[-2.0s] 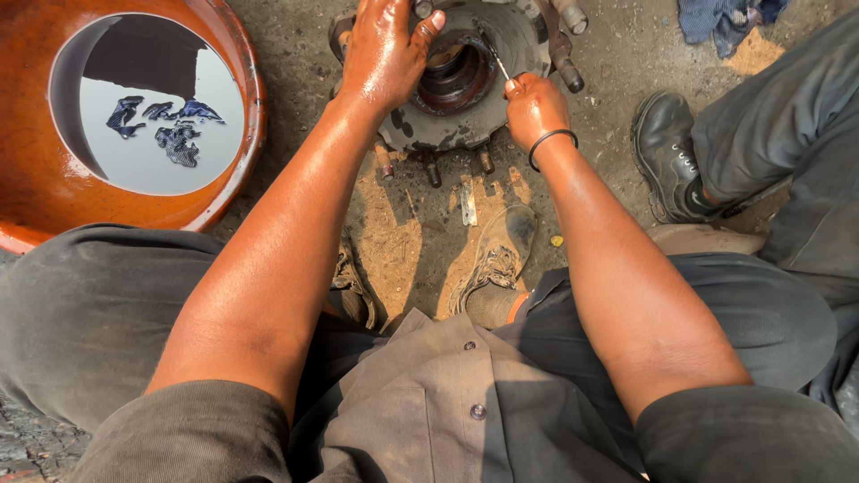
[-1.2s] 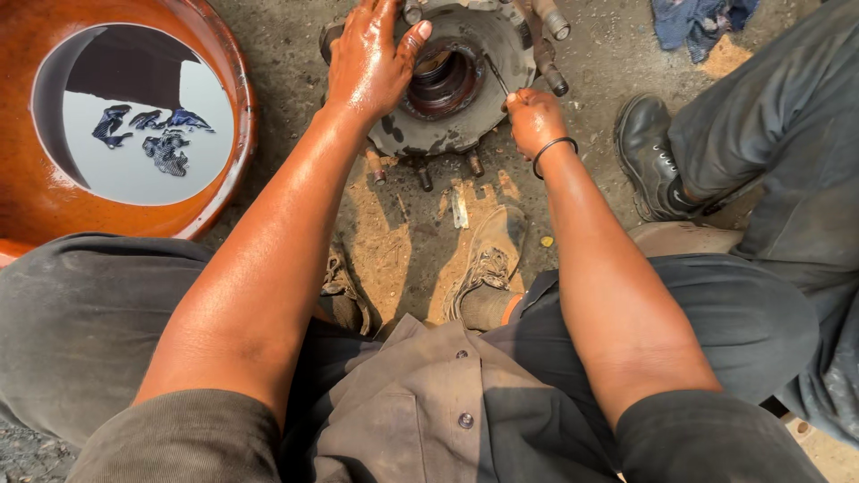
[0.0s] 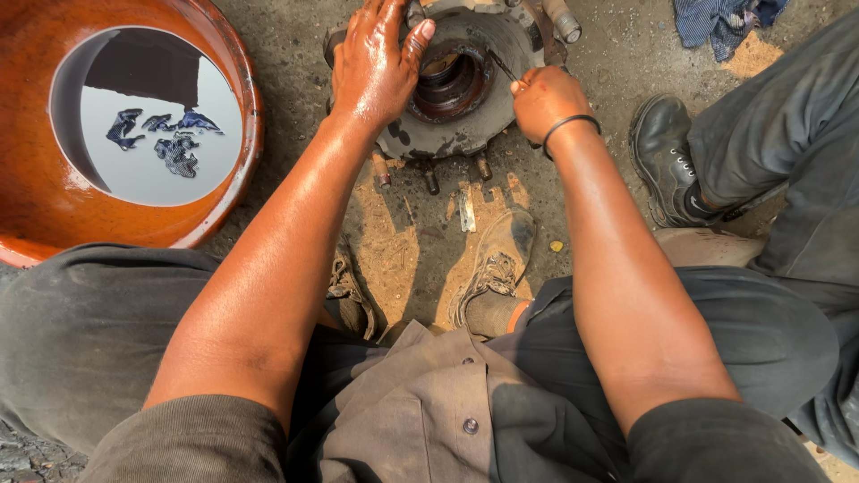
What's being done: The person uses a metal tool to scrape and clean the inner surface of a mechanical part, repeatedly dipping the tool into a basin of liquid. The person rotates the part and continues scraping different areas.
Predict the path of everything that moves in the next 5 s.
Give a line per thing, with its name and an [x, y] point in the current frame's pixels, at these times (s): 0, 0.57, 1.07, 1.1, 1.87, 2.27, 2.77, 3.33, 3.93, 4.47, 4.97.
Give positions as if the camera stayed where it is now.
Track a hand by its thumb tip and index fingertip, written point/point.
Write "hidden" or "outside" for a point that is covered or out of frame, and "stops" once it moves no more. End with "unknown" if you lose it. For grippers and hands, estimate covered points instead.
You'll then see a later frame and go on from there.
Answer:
thin metal scraping tool: [507, 72] [504, 66] [524, 64] [526, 63] [504, 58] [498, 62] [514, 61] [506, 58] [492, 58] [479, 61] [500, 75]
left hand: [427, 30]/outside [429, 30]/outside [431, 31]/outside [431, 32]/outside [435, 31]/[416, 2] [434, 30]/[418, 3] [434, 30]/[419, 6] [436, 32]/[422, 6] [440, 30]/[423, 11] [439, 19]/[423, 12] [500, 116]/[494, 51]
right hand: [513, 86]/[522, 98] [511, 79]/[522, 92] [529, 98]/[541, 73] [537, 95]/[552, 66] [527, 59]/[539, 63] [523, 55]/[528, 55] [527, 61]/[537, 59] [521, 71]/[535, 62] [516, 74]/[515, 53] [493, 79]/[497, 53] [510, 82]/[514, 59]

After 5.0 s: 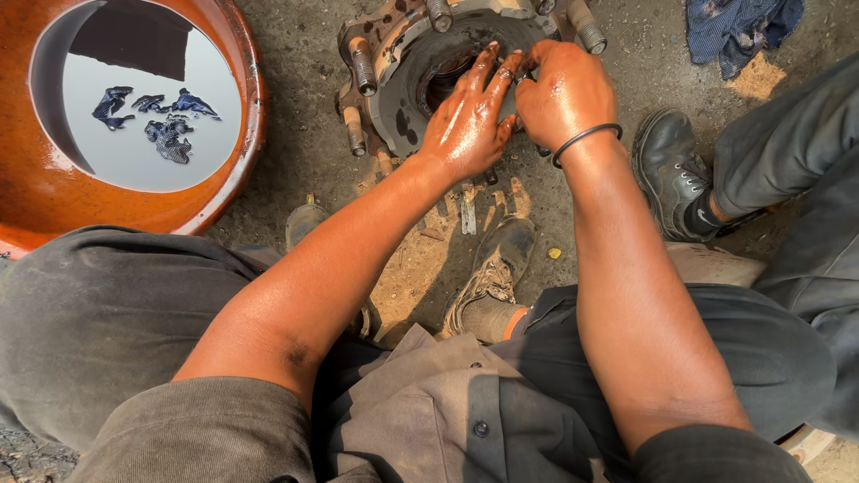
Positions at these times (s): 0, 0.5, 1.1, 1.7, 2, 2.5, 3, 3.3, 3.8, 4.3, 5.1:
thin metal scraping tool: [518, 74] [532, 73] [521, 69] [522, 66] [535, 69] [538, 68] [520, 63] [525, 65] [526, 84] [534, 64] [518, 63]
left hand: [513, 115]/[514, 51] [526, 125]/[516, 54] [525, 122]/[511, 50] [523, 121]/[514, 48] [530, 126]/[529, 58] [533, 123]/[526, 56] [522, 117]/[511, 48] [523, 122]/[518, 54] [521, 132]/[521, 67] [546, 119]/[526, 50] [510, 115]/[511, 49]
right hand: [528, 81]/[533, 60] [534, 85]/[541, 68] [520, 75]/[527, 60] [524, 77]/[533, 69] [535, 81]/[545, 72] [539, 77]/[549, 66] [517, 68]/[525, 65] [526, 77]/[535, 72] [530, 87]/[538, 86] [531, 70]/[542, 65] [518, 74]/[529, 69]

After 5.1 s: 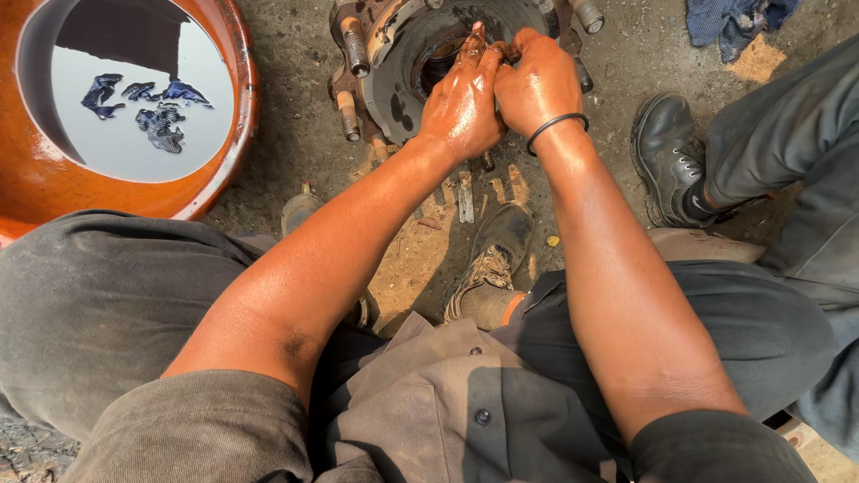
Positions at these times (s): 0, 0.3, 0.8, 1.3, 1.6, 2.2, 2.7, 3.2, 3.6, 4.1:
thin metal scraping tool: [506, 55] [512, 77] [492, 53] [520, 76] [525, 84] [515, 88] [510, 56] [505, 127] [523, 78] [525, 69]
left hand: [498, 108]/[499, 41] [496, 122]/[504, 67] [500, 124]/[501, 57] [504, 136]/[509, 80] [505, 140]/[512, 78] [512, 144]/[515, 77] [506, 133]/[508, 75] [490, 169]/[516, 96] [513, 110]/[515, 72] [518, 96]/[517, 65]
right hand: [506, 67]/[517, 62] [508, 77]/[518, 75] [506, 80]/[512, 79] [511, 101]/[514, 99] [520, 94]/[525, 97] [517, 100]/[519, 106] [521, 78]/[523, 83] [514, 105]/[517, 110] [520, 84]/[528, 81] [517, 77]/[525, 79]

